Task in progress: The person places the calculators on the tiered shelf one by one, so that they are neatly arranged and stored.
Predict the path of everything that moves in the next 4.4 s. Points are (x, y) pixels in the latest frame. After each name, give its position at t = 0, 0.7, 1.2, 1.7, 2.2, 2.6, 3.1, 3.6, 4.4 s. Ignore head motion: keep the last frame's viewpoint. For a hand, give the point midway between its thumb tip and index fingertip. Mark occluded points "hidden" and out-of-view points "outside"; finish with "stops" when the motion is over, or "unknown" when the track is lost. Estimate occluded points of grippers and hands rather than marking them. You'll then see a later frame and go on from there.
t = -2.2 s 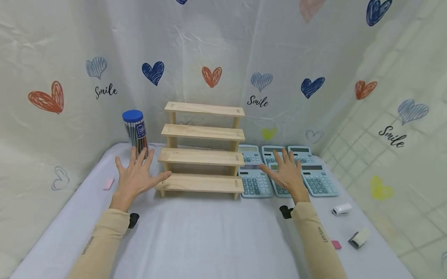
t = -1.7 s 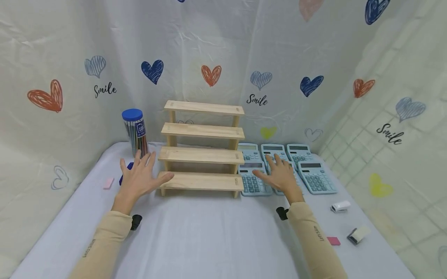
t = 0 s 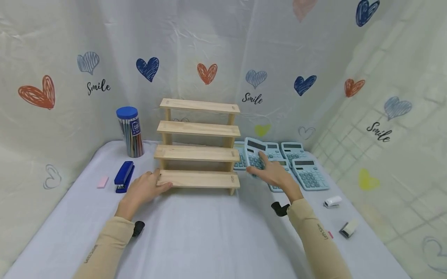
light blue calculator: (256, 157) (229, 104) (211, 102) (193, 100) stops
light blue calculator: (281, 175) (281, 175) (281, 175) (281, 175) (281, 175) (281, 175) (281, 175) (275, 172) (259, 125)
right hand: (259, 159) (232, 109) (212, 107) (194, 107) (203, 105) (247, 129) (280, 169) (278, 177) (263, 130)

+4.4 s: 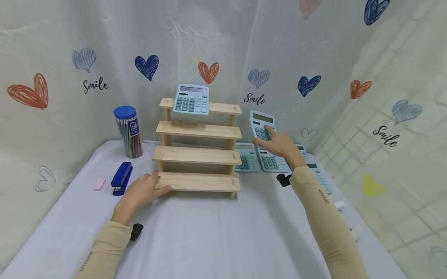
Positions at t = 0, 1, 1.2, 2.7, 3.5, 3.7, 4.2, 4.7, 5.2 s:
light blue calculator: (263, 129) (227, 102) stops
light blue calculator: (318, 178) (318, 178) (318, 178) (310, 178) (269, 145) (247, 139) (220, 136) (205, 130) (186, 129)
right hand: (266, 132) (230, 104) (228, 103) (317, 178) (276, 149) (257, 144) (227, 139) (209, 132) (190, 131)

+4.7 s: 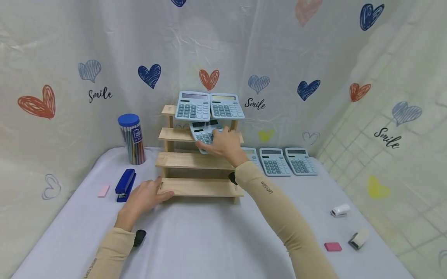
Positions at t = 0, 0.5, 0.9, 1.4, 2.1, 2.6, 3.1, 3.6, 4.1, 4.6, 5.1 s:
light blue calculator: (207, 135) (188, 134) stops
light blue calculator: (250, 160) (250, 160) (250, 160) (250, 160) (247, 161) (247, 161) (262, 152) (251, 146) (228, 140) (219, 136) (218, 135)
right hand: (211, 137) (192, 136) (189, 136) (235, 143) (250, 162) (250, 163) (266, 155) (258, 151) (234, 145) (221, 135) (232, 134)

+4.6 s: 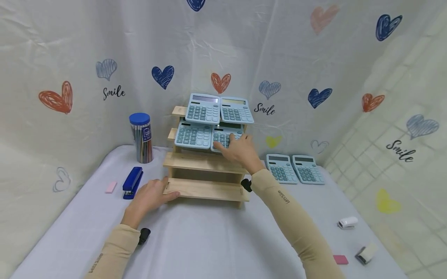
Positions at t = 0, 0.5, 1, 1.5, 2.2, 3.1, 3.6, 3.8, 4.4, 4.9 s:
light blue calculator: (281, 169) (281, 169) (281, 169) (280, 167) (274, 169) (237, 172) (215, 166) (202, 164) (189, 161) (191, 160)
right hand: (230, 138) (240, 138) (284, 167) (282, 171) (278, 172) (244, 179) (218, 168) (206, 168) (196, 164) (251, 174)

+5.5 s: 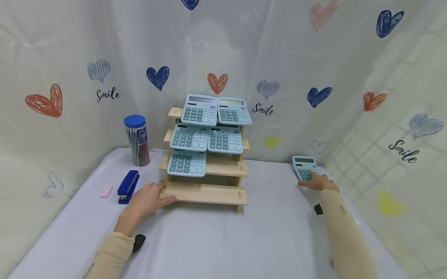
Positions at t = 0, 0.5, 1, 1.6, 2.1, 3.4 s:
light blue calculator: (306, 170) (306, 170) (305, 172) (280, 172) (249, 183) (222, 165)
right hand: (312, 176) (312, 176) (306, 177) (287, 178) (258, 191) (225, 164)

